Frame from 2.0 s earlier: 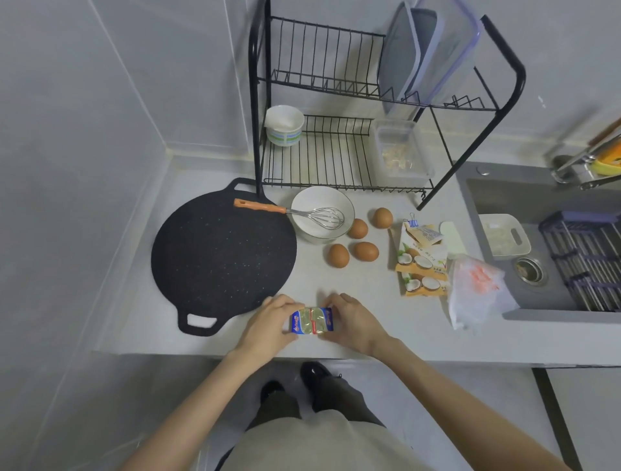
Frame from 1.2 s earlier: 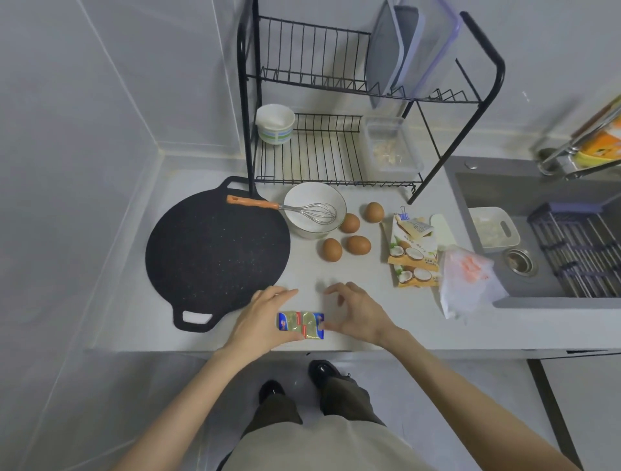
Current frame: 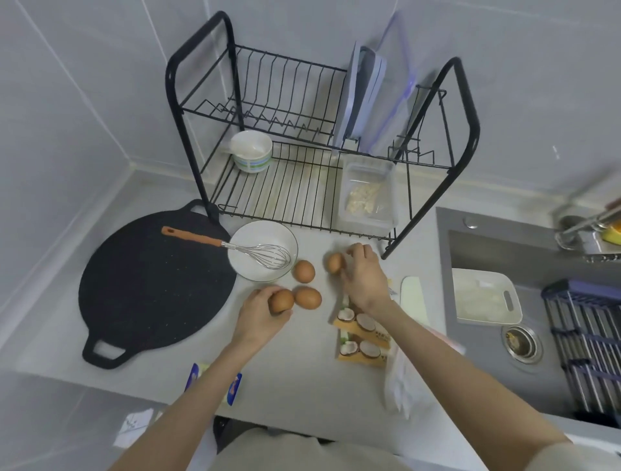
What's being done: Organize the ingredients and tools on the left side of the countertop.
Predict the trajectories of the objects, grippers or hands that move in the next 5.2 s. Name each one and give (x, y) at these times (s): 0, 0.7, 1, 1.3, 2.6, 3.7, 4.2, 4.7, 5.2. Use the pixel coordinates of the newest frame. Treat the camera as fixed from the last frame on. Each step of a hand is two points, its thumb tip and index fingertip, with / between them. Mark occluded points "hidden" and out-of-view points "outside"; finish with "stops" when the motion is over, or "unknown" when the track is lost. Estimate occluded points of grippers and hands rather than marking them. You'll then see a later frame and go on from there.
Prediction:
brown egg: (281, 301) (283, 301) (284, 304) (279, 307) (368, 262) hidden hidden hidden hidden
brown egg: (308, 297) (308, 297) (308, 297) (304, 293) (388, 264) hidden (382, 265) stops
brown egg: (304, 271) (304, 271) (304, 271) (304, 271) (304, 271) (306, 271) (305, 273) (312, 271) (327, 259)
opened coconut packet with blue clip: (361, 320) (356, 346) (356, 351) stops
left hand: (290, 313)/(289, 296) (290, 314)/(289, 296) (289, 316)/(289, 299) (286, 320)/(283, 297) (374, 269)/(370, 251) (309, 296)/(305, 257) (310, 282)/(306, 255) (308, 270)/(309, 259) (322, 260)/(327, 247)
right hand: (345, 270)/(350, 254) (343, 302)/(351, 291) (330, 298)/(336, 279) (305, 303)/(307, 281) (383, 265)/(392, 262) (348, 270)/(347, 254) (327, 267)/(332, 247) (332, 270)/(333, 247) (344, 268)/(342, 246)

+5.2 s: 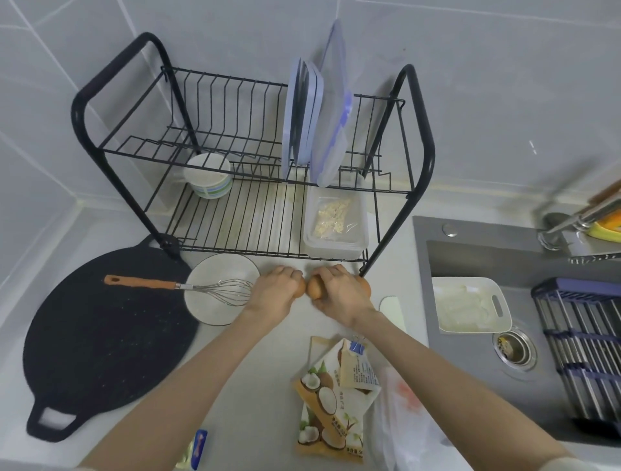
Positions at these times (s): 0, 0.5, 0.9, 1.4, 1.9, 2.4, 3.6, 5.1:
opened coconut packet with blue clip: (338, 385) (338, 385) (338, 385) (337, 379) (334, 388) (275, 395) (318, 416) (336, 452)
flat sealed coconut packet: (327, 435) (327, 435) (327, 435) (327, 435) (327, 435) (253, 436) (263, 389) (266, 414)
cream plastic spatula: (392, 314) (392, 314) (392, 314) (392, 314) (392, 314) (392, 314) (392, 314) (394, 329)
translucent plastic bag with red print: (403, 416) (403, 416) (403, 416) (403, 416) (403, 416) (403, 416) (403, 416) (412, 425)
left hand: (291, 290)/(297, 275) (298, 291)/(304, 266) (300, 293)/(302, 269) (308, 364)/(310, 341) (314, 390)/(310, 393) (243, 394)/(249, 390) (267, 463)/(286, 387) (395, 388)/(388, 358)
right hand: (315, 297)/(312, 272) (320, 291)/(318, 266) (325, 294)/(321, 274) (356, 355)/(360, 331) (344, 398)/(362, 369) (286, 394)/(295, 363) (343, 399)/(332, 376) (394, 351)/(412, 332)

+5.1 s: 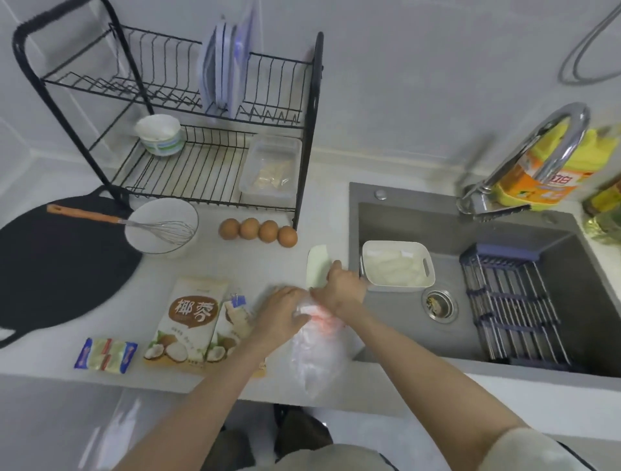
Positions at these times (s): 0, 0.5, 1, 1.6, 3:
cream plastic spatula: (317, 269) (321, 273) (307, 285) (289, 273) (286, 280)
left hand: (311, 313)/(308, 290) (314, 324)/(312, 306) (289, 307)/(288, 285) (262, 293)/(262, 274) (252, 348)/(233, 300)
right hand: (315, 286)/(333, 272) (330, 286)/(344, 272) (329, 293)/(330, 269) (309, 272)/(305, 260) (295, 365)/(319, 324)

